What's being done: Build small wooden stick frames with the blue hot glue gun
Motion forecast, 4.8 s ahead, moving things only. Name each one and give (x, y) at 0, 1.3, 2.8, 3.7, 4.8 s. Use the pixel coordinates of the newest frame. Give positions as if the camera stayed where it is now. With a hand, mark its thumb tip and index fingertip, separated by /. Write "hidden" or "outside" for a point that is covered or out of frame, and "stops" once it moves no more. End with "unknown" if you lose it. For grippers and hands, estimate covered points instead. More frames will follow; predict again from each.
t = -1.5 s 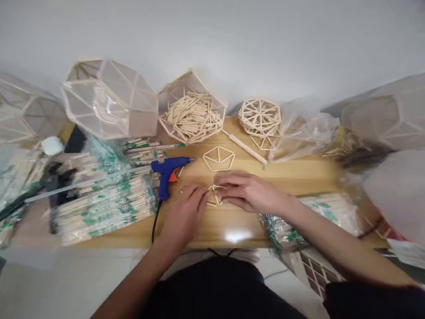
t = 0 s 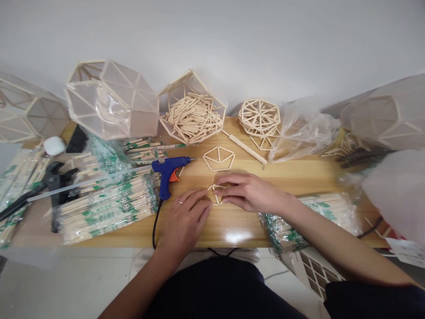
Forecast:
blue hot glue gun: (168, 171) (168, 171) (164, 207) (161, 216) (173, 222)
left hand: (207, 204)/(211, 204) (194, 199)/(197, 195) (173, 214)/(168, 216) (168, 216)/(166, 214) (183, 223)/(180, 225)
right hand: (223, 199)/(213, 196) (226, 199)/(214, 198) (224, 205)/(216, 207) (147, 186)/(168, 201) (217, 202)/(209, 201)

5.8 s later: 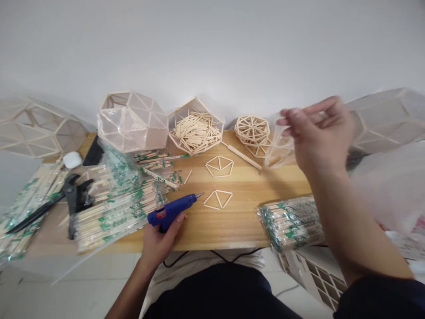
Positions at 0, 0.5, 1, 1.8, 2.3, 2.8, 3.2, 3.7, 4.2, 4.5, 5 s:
blue hot glue gun: (170, 212) (171, 211) (171, 212) (172, 212) (181, 216) (192, 216) stops
left hand: (181, 213)/(181, 216) (181, 212)/(181, 215) (182, 212)/(181, 215) (183, 213)/(181, 215) (186, 220)/(186, 224) (196, 218)/(193, 218) (196, 218)/(193, 218) (198, 217)/(193, 221) (199, 217)/(192, 223) (199, 217)/(192, 222) (197, 216)/(193, 216)
right hand: (291, 108)/(308, 114) (279, 120)/(277, 126) (229, 155)/(226, 155) (232, 155)/(239, 155) (231, 159)/(231, 159) (221, 191)/(221, 191) (219, 200)/(220, 200) (220, 204)/(218, 205) (220, 205)/(219, 204) (222, 205)/(217, 203) (222, 205)/(215, 199)

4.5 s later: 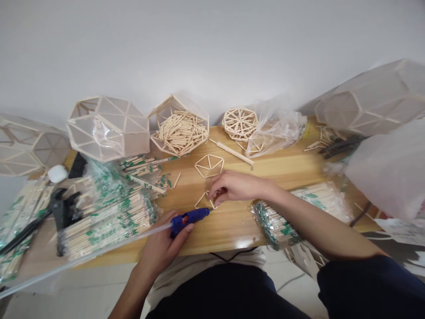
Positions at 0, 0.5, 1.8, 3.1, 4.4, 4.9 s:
blue hot glue gun: (186, 220) (186, 219) (133, 191) stops
left hand: (190, 222)/(184, 227) (188, 221)/(185, 220) (143, 205)/(138, 206) (202, 208)/(206, 209) stops

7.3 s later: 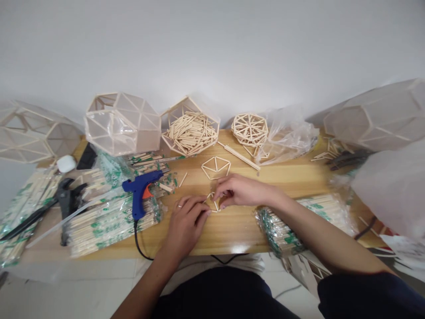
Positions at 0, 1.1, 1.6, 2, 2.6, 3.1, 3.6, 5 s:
left hand: (206, 209)/(209, 211) (206, 209)/(208, 212) (206, 209)/(208, 212) (206, 209)/(208, 212) (206, 209)/(208, 212) (206, 208)/(208, 212) (206, 209)/(209, 212) (196, 208)/(203, 207)
right hand: (218, 208)/(213, 205) (218, 208)/(214, 205) (218, 209)/(214, 204) (218, 208)/(213, 204) (218, 208)/(213, 204) (217, 208)/(214, 204) (218, 208)/(214, 204) (215, 190)/(215, 191)

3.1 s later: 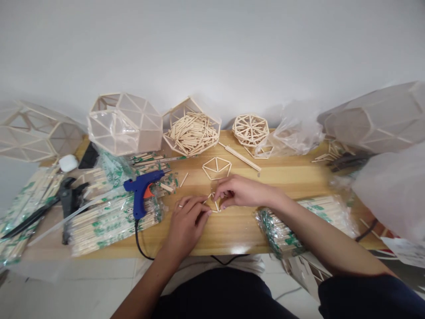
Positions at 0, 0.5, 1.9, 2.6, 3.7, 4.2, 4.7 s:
left hand: (207, 209)/(208, 212) (207, 209)/(209, 212) (197, 209)/(204, 208) (182, 219)/(183, 224) (198, 205)/(202, 207) stops
right hand: (218, 208)/(214, 204) (219, 208)/(214, 204) (216, 190)/(216, 191) (213, 185)/(212, 189) (214, 185)/(213, 189) (215, 182)/(215, 186) (220, 170)/(223, 171)

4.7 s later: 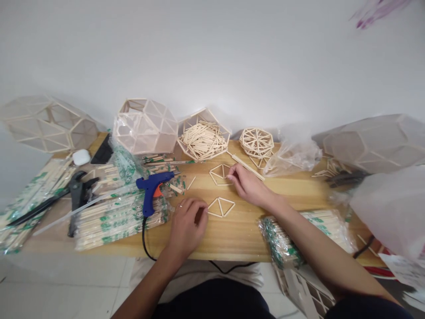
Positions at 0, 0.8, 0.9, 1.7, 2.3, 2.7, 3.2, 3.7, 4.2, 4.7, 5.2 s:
left hand: (203, 208)/(207, 209) (203, 208)/(207, 210) (202, 208)/(206, 210) (201, 206)/(203, 210) (199, 204)/(197, 217) (200, 208)/(189, 225) (191, 207)/(177, 228) (188, 205)/(176, 225) (191, 207)/(176, 227) (194, 211)/(179, 229) (197, 211)/(184, 228)
right hand: (228, 176)/(230, 177) (229, 176)/(232, 179) (230, 176)/(233, 178) (243, 155)/(249, 170) (243, 155)/(240, 163) (244, 160)/(242, 159) (256, 150)/(263, 162) (255, 159)/(262, 164) (255, 148)/(259, 165) (254, 145)/(255, 160) (249, 151)/(249, 156)

